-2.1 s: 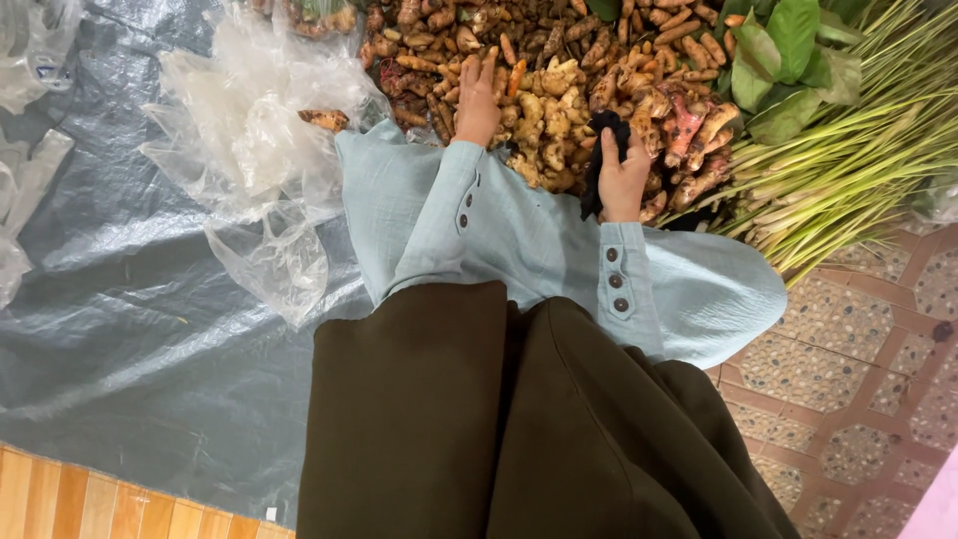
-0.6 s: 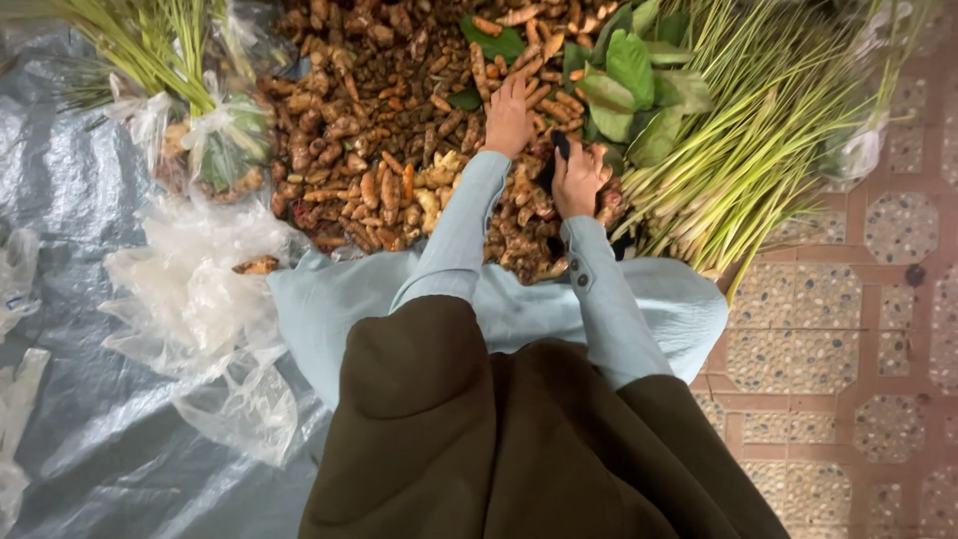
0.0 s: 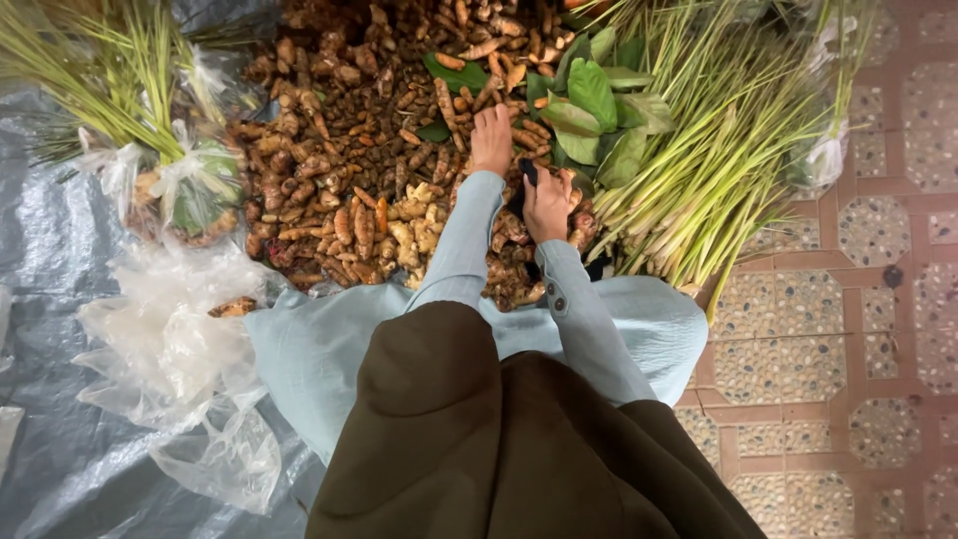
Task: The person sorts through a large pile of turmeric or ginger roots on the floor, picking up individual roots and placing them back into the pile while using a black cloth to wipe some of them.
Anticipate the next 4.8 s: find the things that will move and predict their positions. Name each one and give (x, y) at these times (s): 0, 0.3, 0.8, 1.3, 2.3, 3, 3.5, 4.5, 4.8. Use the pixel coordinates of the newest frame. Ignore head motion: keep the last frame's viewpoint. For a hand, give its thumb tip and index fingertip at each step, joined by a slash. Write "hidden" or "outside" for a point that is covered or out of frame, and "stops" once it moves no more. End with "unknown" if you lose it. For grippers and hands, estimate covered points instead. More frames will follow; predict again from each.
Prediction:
black cloth: (528, 177) (527, 171) (527, 169) (527, 168) (541, 185) (477, 251) (500, 259) (482, 260) (483, 255)
small brown turmeric root: hidden hidden hidden (494, 109) (478, 217) (457, 243) (470, 255) (454, 244) (454, 249)
left hand: (500, 121)/(498, 115) (502, 122)/(497, 102) (502, 116)/(499, 106) (501, 121)/(505, 116) (475, 213)/(477, 203) (467, 252)/(464, 237) (487, 264)/(483, 246) (459, 254)/(441, 236) (464, 260)/(443, 236)
right hand: (521, 174)/(531, 167) (521, 172)/(529, 164) (522, 171)/(529, 163) (522, 170)/(530, 161) (545, 177)/(558, 167) (474, 254)/(478, 222) (506, 245)/(503, 236) (479, 244)/(477, 237) (480, 241)/(478, 233)

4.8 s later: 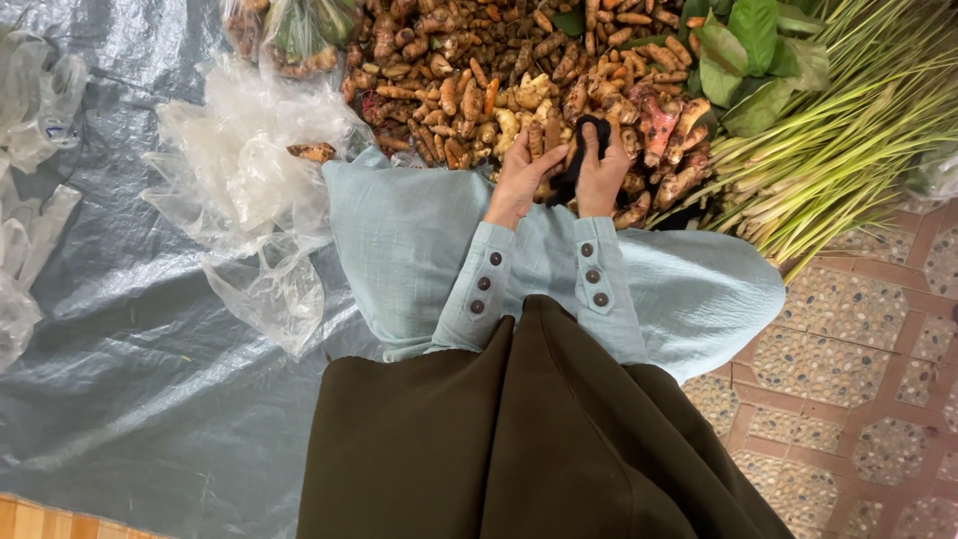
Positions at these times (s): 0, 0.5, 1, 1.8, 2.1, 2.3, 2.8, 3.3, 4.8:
black cloth: (587, 144) (552, 142) (560, 141) (573, 129) (579, 131) (587, 141) (622, 144) (600, 149) (555, 153)
small brown turmeric root: (551, 136) (513, 133) (453, 97) hidden hidden hidden hidden hidden hidden
slender brown turmeric root: hidden hidden hidden (546, 109) (546, 146) (552, 148) (563, 133) (562, 159) (512, 140)
left hand: (562, 147)/(540, 122) (537, 129)/(491, 120) (467, 102)/(458, 95) (541, 124)/(535, 111) (559, 155)/(558, 142) (565, 151)/(564, 141) (550, 131)/(552, 140) (578, 158)/(578, 159) (535, 129)/(529, 133)
right hand: (592, 126)/(588, 120) (544, 132)/(552, 125) (551, 131)/(576, 119) (590, 127)/(595, 111) (571, 123)/(582, 98) (585, 116)/(604, 109) (663, 130)/(639, 114) (615, 116)/(597, 147) (536, 141)/(546, 144)

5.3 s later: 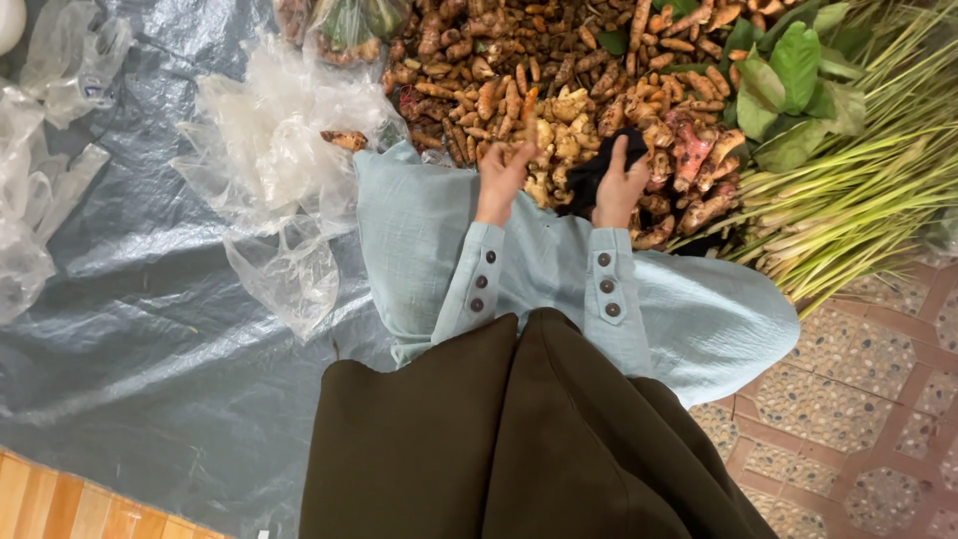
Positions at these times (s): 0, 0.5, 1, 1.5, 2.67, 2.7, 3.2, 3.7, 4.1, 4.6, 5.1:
black cloth: (611, 159) (593, 166) (594, 163) (629, 162) (616, 164) (615, 164) (609, 170) (612, 184) (614, 189) (627, 177) (619, 196)
slender brown turmeric root: (525, 132) (484, 107) hidden hidden hidden hidden hidden hidden hidden hidden hidden
finger-shaped turmeric root: hidden hidden (543, 146) (593, 175) (581, 163) (585, 158) (582, 153) (595, 176) (609, 186) (602, 178) (515, 127)
left hand: (531, 142)/(521, 152) (498, 115)/(489, 119) (554, 148)/(546, 133) (605, 185)/(605, 161) (603, 173)/(589, 138) (602, 172)/(587, 132) (580, 154)/(573, 140) (602, 181)/(592, 168) (613, 193)/(609, 173) (602, 184)/(597, 170) (542, 147)/(530, 140)
right hand: (619, 142)/(618, 137) (592, 170)/(645, 153) (605, 152)/(625, 132) (625, 140)/(614, 166) (645, 151)/(631, 139) (650, 153)/(631, 140) (634, 156)/(623, 171) (628, 155)/(612, 166) (660, 162)/(632, 174) (638, 156)/(609, 180) (676, 166)/(661, 184)

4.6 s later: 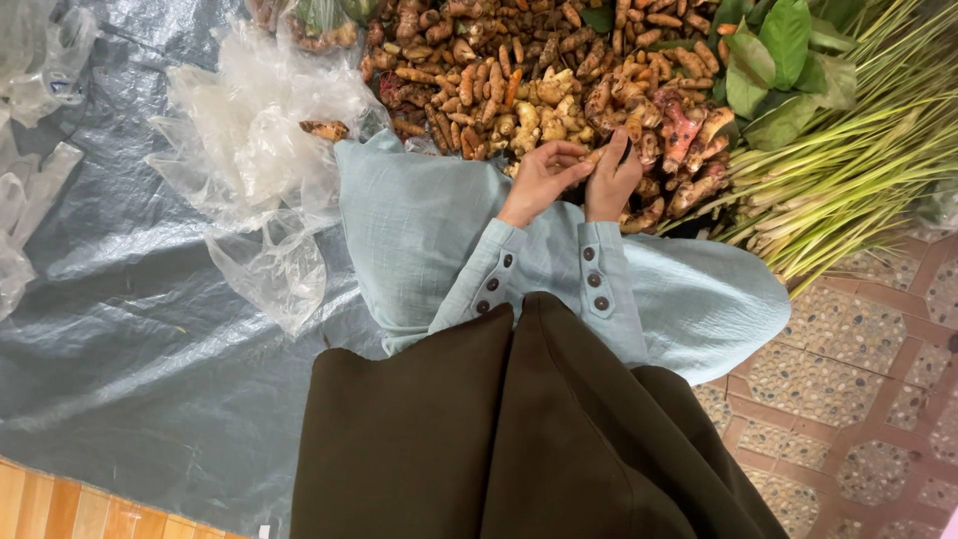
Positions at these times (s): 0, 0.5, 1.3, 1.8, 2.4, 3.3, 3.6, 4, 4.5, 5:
black cloth: (617, 156) (609, 175) (656, 172) (634, 159) (640, 152) (640, 176) (729, 94) (673, 1) (649, 2) (610, 34)
finger-shaped turmeric root: (591, 157) (502, 108) hidden hidden hidden hidden hidden hidden hidden hidden
long knobby turmeric root: (621, 9) (621, 9) (621, 9) (621, 9) (621, 9) (621, 9) (621, 9) (621, 9) (621, 9) outside
left hand: (591, 164)/(586, 149) (530, 127)/(517, 121) (508, 119)/(503, 104) (542, 167)/(539, 149) (555, 184)/(556, 166) (551, 146)/(554, 133) (584, 103)/(589, 95) (577, 64)/(581, 59) (587, 70)/(590, 63) (566, 40)/(576, 41)
right hand: (626, 133)/(598, 160) (666, 143)/(652, 162) (653, 146)/(703, 126) (617, 158)/(676, 128) (625, 148)/(686, 115) (646, 149)/(669, 133) (750, 55)/(750, 54) outside (617, 9)/outside (581, 40)/(607, 19)

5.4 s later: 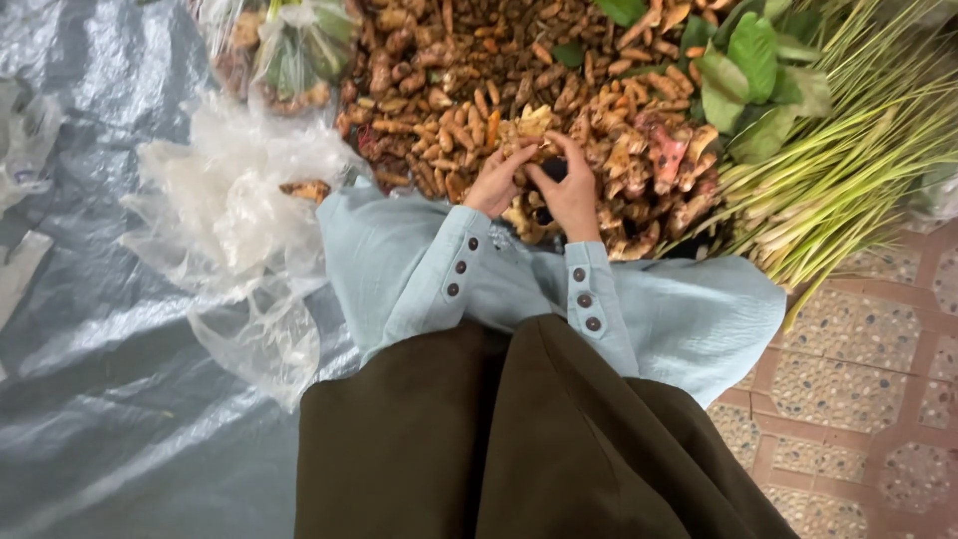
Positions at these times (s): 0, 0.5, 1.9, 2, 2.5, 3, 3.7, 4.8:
black cloth: (552, 171) (569, 206) (558, 200) (559, 197) (550, 202) (534, 195) (518, 192) (514, 166)
long knobby turmeric root: (527, 141) (533, 179) (526, 183) (524, 181) (514, 178) (455, 155) (453, 134) (468, 157)
left hand: (533, 144)/(537, 137) (553, 190)/(547, 167) (545, 179)/(534, 167) (544, 179)/(534, 165) (552, 182)/(538, 161) (488, 155)/(478, 149) (479, 128)/(469, 141) (492, 155)/(490, 151)
right hand: (526, 165)/(546, 131) (554, 189)/(568, 160) (562, 182)/(568, 172) (554, 182)/(558, 171) (550, 188)/(563, 180) (532, 185)/(535, 174) (512, 178)/(521, 170) (495, 154)/(507, 152)

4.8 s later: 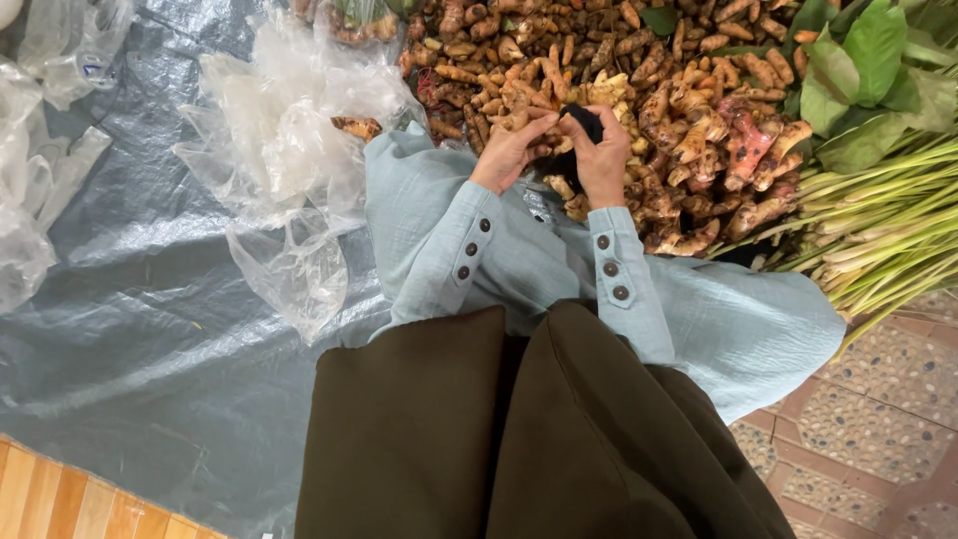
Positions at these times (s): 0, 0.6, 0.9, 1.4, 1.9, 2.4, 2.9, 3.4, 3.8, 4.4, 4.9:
black cloth: (578, 132) (574, 127) (561, 158) (577, 148) (593, 149) (602, 150) (599, 155) (597, 159) (597, 152) (583, 137) (607, 152)
long knobby turmeric root: (530, 115) (541, 114) (546, 116) (541, 111) (499, 100) (520, 81) hidden hidden hidden hidden hidden
plump tan turmeric root: hidden hidden hidden hidden hidden hidden hidden (533, 81) (533, 84) (567, 116) (586, 131)
left hand: (556, 117)/(554, 113) (573, 116)/(567, 103) (577, 116)/(570, 102) (579, 111)/(570, 105) (521, 99)/(514, 110) (536, 86)/(511, 75) (542, 108)/(535, 98) (540, 109)/(535, 87) (542, 100)/(536, 70) (570, 123)/(573, 107) (592, 147)/(593, 122)
right hand: (561, 115)/(573, 115) (571, 128)/(586, 100) (590, 125)/(587, 119) (585, 121)/(580, 125) (611, 123)/(606, 132) (618, 125)/(615, 153) (616, 133)/(616, 161) (612, 136)/(610, 157) (613, 137)/(632, 125) (576, 138)/(590, 110) (617, 128)/(616, 129)

